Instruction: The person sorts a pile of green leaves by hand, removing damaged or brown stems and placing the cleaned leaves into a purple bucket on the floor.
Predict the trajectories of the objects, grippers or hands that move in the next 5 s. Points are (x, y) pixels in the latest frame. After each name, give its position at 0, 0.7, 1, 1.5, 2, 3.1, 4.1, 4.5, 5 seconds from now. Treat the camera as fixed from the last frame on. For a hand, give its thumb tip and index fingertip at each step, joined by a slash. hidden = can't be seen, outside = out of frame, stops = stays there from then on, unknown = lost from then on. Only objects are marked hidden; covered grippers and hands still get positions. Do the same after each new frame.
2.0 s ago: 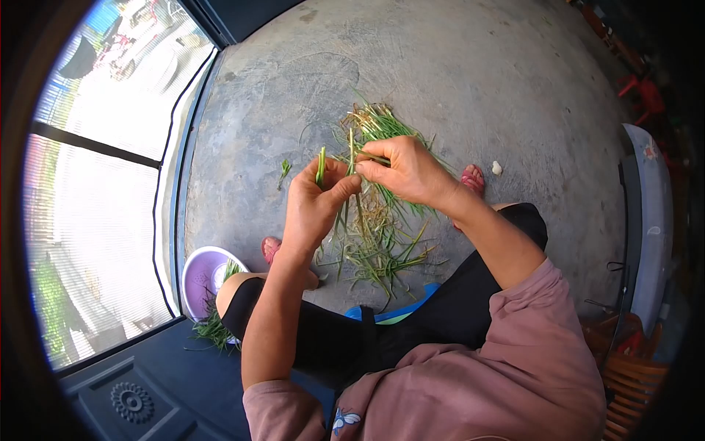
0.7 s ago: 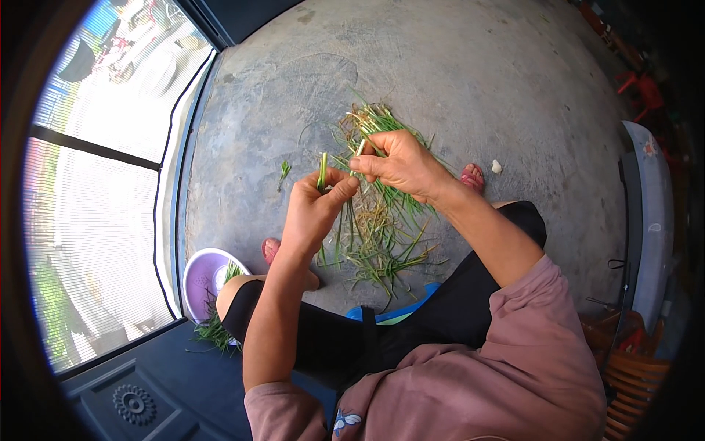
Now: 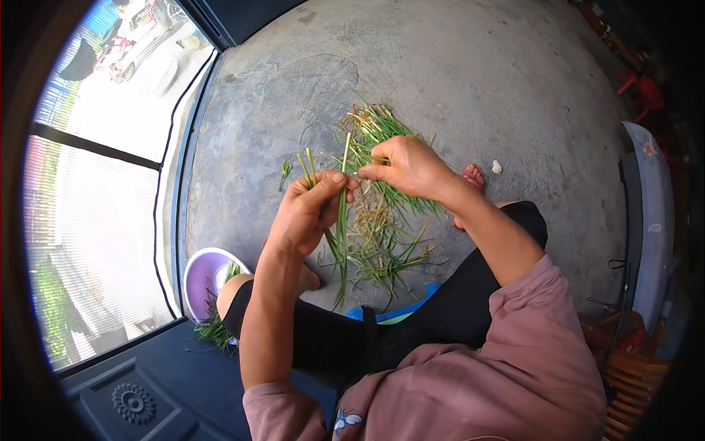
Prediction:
bunch of trimmed green chives: (313, 185) (306, 180) (306, 180) (325, 187) (321, 182) (223, 187) (313, 194) (344, 185) (323, 211)
green chive stalk: (343, 209) (357, 193) (362, 200) (362, 200) (362, 197) (282, 171) hidden hidden hidden
thin green chive stalk: hidden (393, 131) (393, 133) (392, 135) (393, 141) hidden (380, 176) (375, 199) (358, 176)
left hand: (340, 175)/(351, 185) (339, 172)/(341, 174) (332, 166)/(339, 172) (357, 186)/(358, 186) (353, 172)/(356, 170) (179, 154)/(190, 147) (343, 171)/(345, 169) (376, 175)/(378, 174) (333, 156)/(343, 157)
right hand: (372, 170)/(378, 165) (369, 136)/(369, 143) (369, 140)/(371, 148) (368, 141)/(370, 148) (366, 150)/(368, 157) (354, 189)/(359, 202) (366, 136)/(347, 158) (354, 144)/(334, 160) (366, 160)/(351, 164)

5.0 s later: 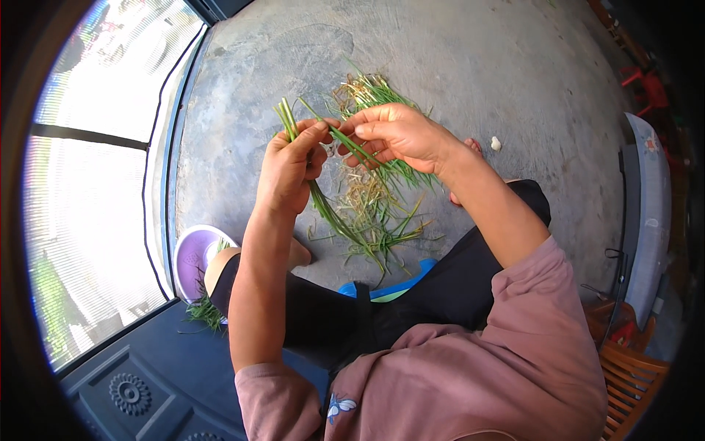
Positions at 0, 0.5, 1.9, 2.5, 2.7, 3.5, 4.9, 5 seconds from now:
thin green chive stalk: (350, 144) (345, 143) (332, 139) (328, 159) (333, 164) (326, 181) (338, 178) (339, 178)
left hand: (323, 123)/(334, 125) (312, 123)/(323, 123) (306, 119)/(317, 111) (320, 127)/(326, 136) (332, 132)/(334, 140) (335, 146)/(336, 155) (342, 152)/(351, 164) (341, 151)/(350, 163)
right hand: (359, 128)/(343, 132) (359, 148)/(348, 147) (361, 137)/(361, 137) (355, 126)/(356, 120) (355, 129)/(356, 125) (414, 70)/(414, 77) (371, 122)/(379, 123) (371, 130)/(383, 131)

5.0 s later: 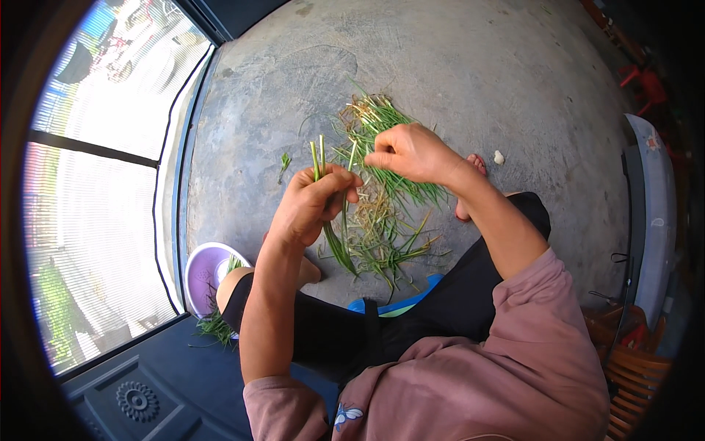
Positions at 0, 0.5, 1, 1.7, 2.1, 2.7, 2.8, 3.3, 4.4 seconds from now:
bunch of trimmed green chives: (325, 209) (326, 211) (320, 201) (321, 205) (278, 190) (219, 207) (221, 210) (219, 181) (319, 172)
thin green chive stalk: (346, 198) (349, 197) (341, 196) (343, 177) (306, 158) hidden hidden hidden hidden
left hand: (347, 172)/(356, 184) (355, 171)/(357, 181) (353, 172)/(351, 182) (328, 148)/(335, 154) (245, 136)/(257, 133) (171, 167)/(187, 152) (174, 164)/(191, 149) (202, 159)/(223, 142) (351, 160)/(344, 160)
right hand: (375, 151)/(386, 151) (354, 159)/(355, 163) (369, 129)/(373, 135) (343, 173)/(337, 179) (347, 178)/(350, 193) (402, 184)/(405, 187) (395, 177)/(396, 177) (367, 163)/(366, 153) (375, 123)/(377, 124)

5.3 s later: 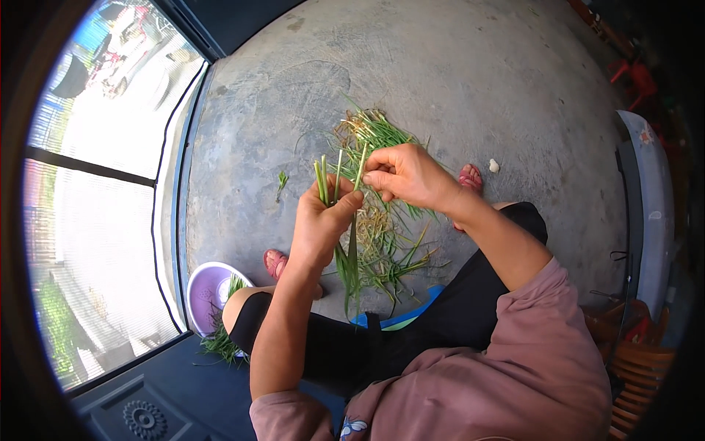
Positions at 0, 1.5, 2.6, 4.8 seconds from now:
bunch of trimmed green chives: (333, 226) (331, 229) (326, 232) (311, 230)
left hand: (360, 194)/(353, 197) (360, 196)/(359, 205) (346, 194)/(349, 203) (304, 171)/(306, 171)
right hand: (367, 180)/(370, 180) (355, 177)/(366, 189) (366, 193)/(378, 186) (342, 192)/(342, 214)

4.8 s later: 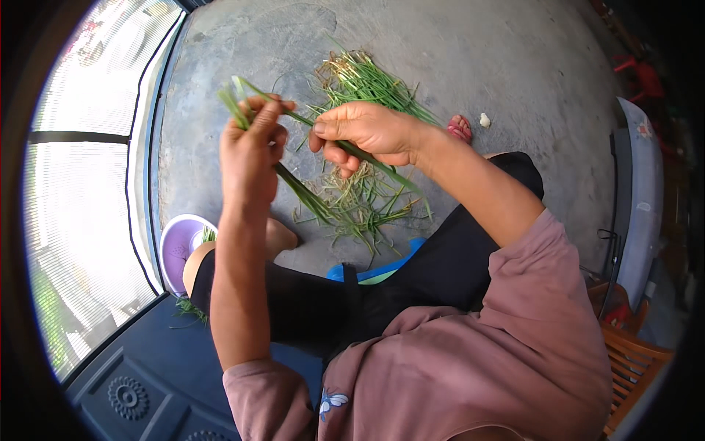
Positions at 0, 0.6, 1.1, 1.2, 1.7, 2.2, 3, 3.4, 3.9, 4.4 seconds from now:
bunch of trimmed green chives: (280, 169) (175, 165) (171, 181) (170, 183) (180, 154) (170, 140) (265, 140) (299, 139) (298, 136) (297, 150)
broad-leaved green chive stalk: (336, 140) (220, 127) (192, 159) (202, 159) hidden hidden hidden hidden hidden hidden
green chive stalk: hidden hidden hidden hidden hidden hidden (350, 110) (331, 129) (333, 135) (328, 148)
left hand: (274, 101)/(276, 101) (122, 130)/(126, 125) (109, 148)/(123, 129) (113, 143)/(129, 124) (155, 121)/(182, 103) (178, 110)/(204, 102) (295, 96)/(297, 106) (334, 114)/(329, 121) (334, 118)/(328, 119) (332, 136)/(332, 133)
right hand: (317, 126)/(317, 151) (338, 132)/(341, 152) (379, 172)/(374, 165) (386, 171)/(382, 164) (364, 137)/(364, 130) (350, 126)/(349, 121) (353, 97)/(353, 89) (340, 136)/(341, 128) (342, 130)/(336, 108) (350, 116)/(353, 112)

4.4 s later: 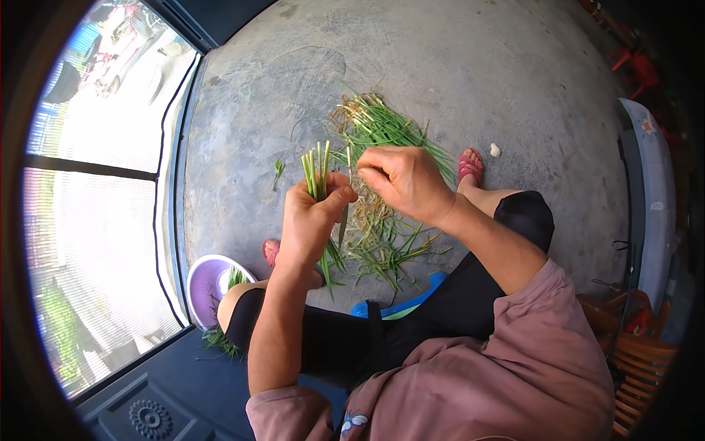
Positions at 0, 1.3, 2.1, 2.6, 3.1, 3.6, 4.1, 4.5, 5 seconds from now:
green chive stalk: (348, 201) (352, 204) (351, 217) (350, 213) (353, 213) (351, 215) (347, 210) (343, 210) (361, 201)
left hand: (350, 190)/(350, 187) (356, 184)/(355, 191) (354, 189)/(357, 196) (353, 192)/(354, 188) (357, 191)/(357, 195) (355, 191)/(353, 194) (355, 197)/(351, 202) (354, 196)/(348, 200) (359, 203)/(350, 204)
right hand: (365, 170)/(368, 166) (353, 173)/(358, 183) (374, 154)/(378, 153) (364, 166)/(363, 166) (352, 179)/(357, 185) (358, 166)/(368, 180) (370, 166)/(381, 178) (361, 179)/(364, 181) (365, 192)/(369, 196)

